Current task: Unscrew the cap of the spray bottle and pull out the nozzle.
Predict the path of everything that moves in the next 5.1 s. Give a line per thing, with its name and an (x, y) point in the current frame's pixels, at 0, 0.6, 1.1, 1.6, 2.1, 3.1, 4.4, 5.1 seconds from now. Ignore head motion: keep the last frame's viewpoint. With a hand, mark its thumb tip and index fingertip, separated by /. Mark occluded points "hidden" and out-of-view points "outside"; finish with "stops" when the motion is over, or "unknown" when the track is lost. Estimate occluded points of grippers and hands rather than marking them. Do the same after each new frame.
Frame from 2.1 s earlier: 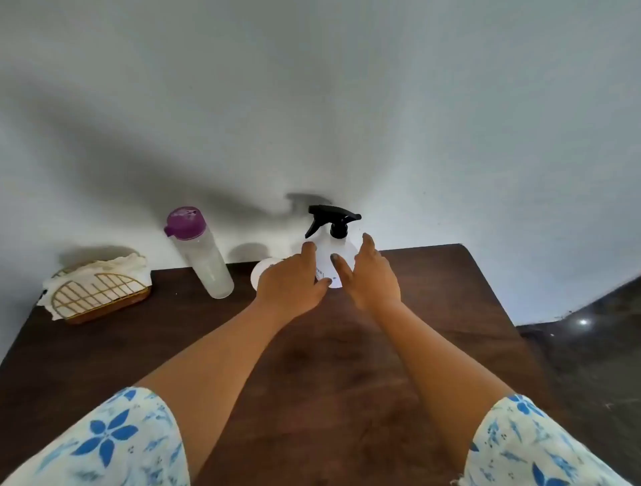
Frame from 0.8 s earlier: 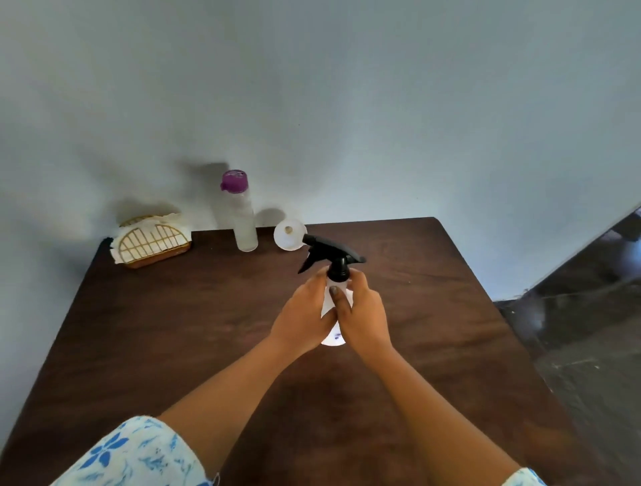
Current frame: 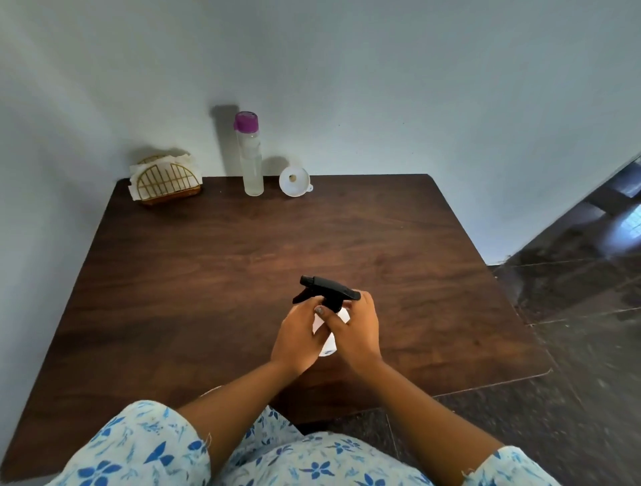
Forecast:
white spray bottle body: (327, 336) (332, 329) (330, 330) (327, 331) (326, 331) (332, 321) stops
black spray nozzle with tube: (329, 291) (332, 290) (336, 294) (337, 291) (335, 291) (383, 262) (459, 227) (412, 304)
left hand: (331, 318)/(331, 300) (331, 315)/(327, 296) (331, 313)/(332, 291) (331, 311)/(333, 292) (330, 309)/(334, 293) (336, 313)/(325, 287) stops
right hand: (318, 304)/(331, 292) (327, 308)/(325, 287) (325, 309)/(337, 281) (322, 309)/(333, 283) (319, 309)/(327, 279) (368, 282)/(367, 248) (430, 245)/(426, 231) (415, 306)/(400, 281)

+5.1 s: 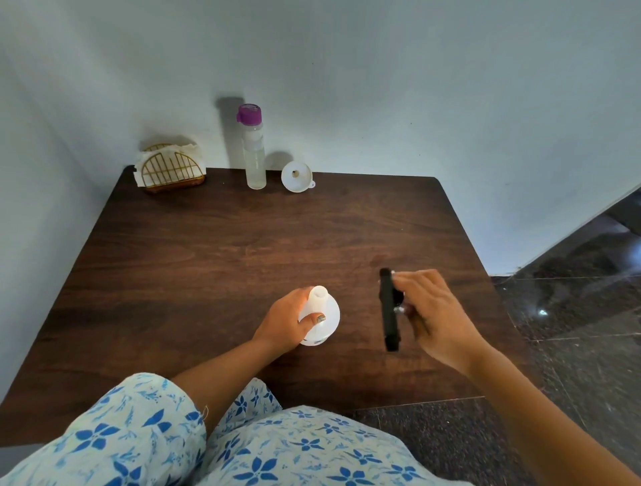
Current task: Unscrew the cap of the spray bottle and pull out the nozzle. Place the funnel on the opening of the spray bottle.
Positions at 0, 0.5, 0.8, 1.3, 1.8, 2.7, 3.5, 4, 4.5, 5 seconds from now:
black spray nozzle with tube: (390, 305) (373, 347) stops
white funnel: (296, 176) (296, 176) (296, 176) (296, 176) (296, 176) (296, 176) (294, 197) (322, 214) (321, 252) (316, 258)
left hand: (322, 312)/(313, 285) (321, 313)/(312, 286) (321, 313)/(311, 287) (325, 319)/(310, 285) (324, 312)/(310, 271) (288, 204)/(276, 192) (302, 214)/(281, 190) (349, 237)/(318, 197) (340, 279)/(319, 236) (318, 281)/(304, 246)
right hand: (397, 308)/(384, 281) (388, 339)/(367, 329) (386, 342)/(365, 335) (381, 331)/(354, 316) (352, 272)/(332, 255) (300, 175)/(305, 159) (307, 185)/(306, 186) (339, 211)/(338, 201) (346, 240)/(341, 244) (342, 251)/(331, 245)

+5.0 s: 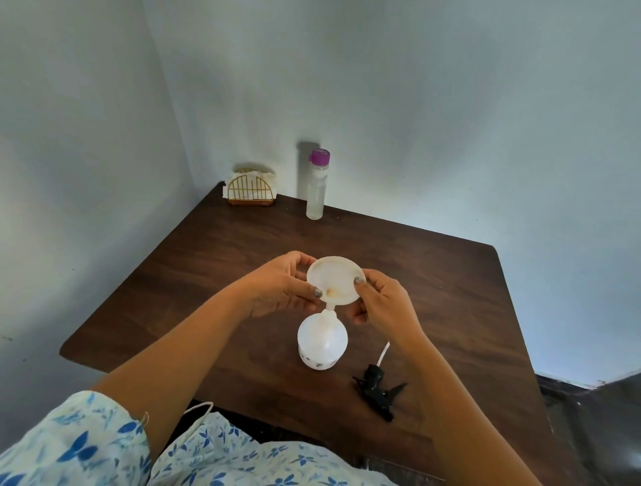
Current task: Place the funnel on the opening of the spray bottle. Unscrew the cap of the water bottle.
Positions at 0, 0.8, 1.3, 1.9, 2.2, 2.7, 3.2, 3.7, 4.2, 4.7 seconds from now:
white funnel: (335, 281) (337, 301) (337, 302) (350, 310) stops
clear water bottle: (317, 192) (317, 192) (317, 192) (317, 192) (317, 192) (317, 192) (319, 193) (298, 215) (253, 239) (257, 274)
purple bottle cap: (319, 157) (319, 157) (319, 157) (319, 157) (319, 157) (319, 157) (319, 169) (299, 176) (246, 170) (235, 201)
left hand: (325, 295)/(324, 265) (318, 311)/(327, 283) (321, 306)/(326, 280) (310, 239)/(305, 225) (300, 201)/(289, 181) (314, 187)/(292, 161) (322, 196)/(318, 179) (304, 210)/(301, 192) (270, 232)/(263, 184) (273, 271)/(259, 219)
right hand: (355, 277)/(348, 271) (346, 300)/(346, 287) (344, 297)/(350, 284) (325, 239)/(346, 216) (304, 202)/(322, 171) (307, 173)/(327, 137) (310, 171)/(314, 151) (284, 176)/(286, 157) (220, 170)/(239, 161) (210, 206)/(234, 197)

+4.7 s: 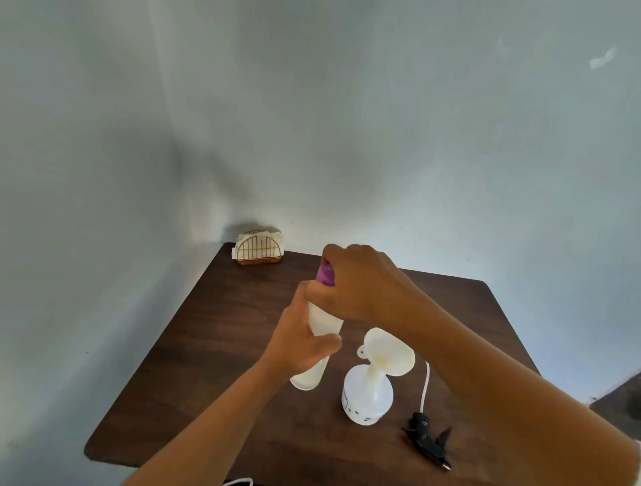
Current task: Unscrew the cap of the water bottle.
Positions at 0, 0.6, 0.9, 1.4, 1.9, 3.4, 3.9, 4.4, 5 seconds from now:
clear water bottle: (319, 336) (324, 336) (327, 339) (332, 349) (328, 354) (338, 378) (365, 395) (379, 381) (385, 389)
purple bottle cap: (327, 274) (334, 280) (340, 280) (349, 295) (345, 298) (361, 332) (400, 342) (450, 326) (450, 402)
left hand: (344, 331)/(328, 285) (354, 329)/(342, 293) (359, 331)/(344, 294) (362, 339)/(342, 303) (362, 342)/(345, 306) (374, 365)/(351, 324) (403, 388)/(387, 347) (420, 394)/(401, 347) (433, 399)/(409, 349)
right hand: (302, 279)/(318, 268) (322, 294)/(316, 270) (318, 294)/(321, 264) (331, 314)/(325, 278) (328, 319)/(320, 280) (356, 353)/(330, 322) (392, 362)/(365, 342) (434, 355)/(411, 317) (441, 416)/(448, 406)

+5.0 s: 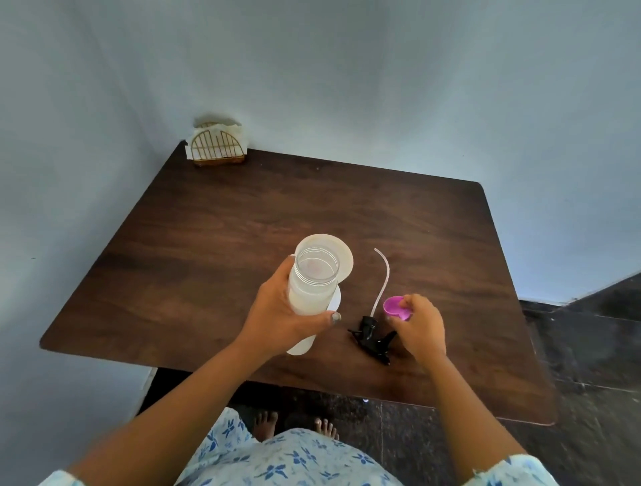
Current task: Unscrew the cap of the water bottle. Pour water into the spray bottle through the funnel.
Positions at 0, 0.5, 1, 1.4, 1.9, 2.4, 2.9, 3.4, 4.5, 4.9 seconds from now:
white funnel: (338, 251) (338, 251) (338, 251) (338, 251) (338, 251) (316, 260) (317, 262) stops
clear water bottle: (311, 299) (314, 304) (338, 297) (361, 292) (375, 288) (381, 278) (384, 270) (396, 258) (400, 249) (401, 250)
left hand: (344, 313)/(326, 259) (347, 320)/(327, 267) (368, 316)/(352, 264) (375, 307)/(355, 259) (339, 288)/(299, 223) (334, 287)/(310, 226) stops
right hand: (389, 319)/(398, 310) (395, 311)/(416, 290) (320, 323)/(345, 263) (333, 314)/(368, 260) (351, 308)/(376, 256) (363, 302)/(385, 249) (378, 298)/(383, 240) (395, 295)/(383, 235) (398, 282)/(381, 227) (398, 282)/(382, 227)

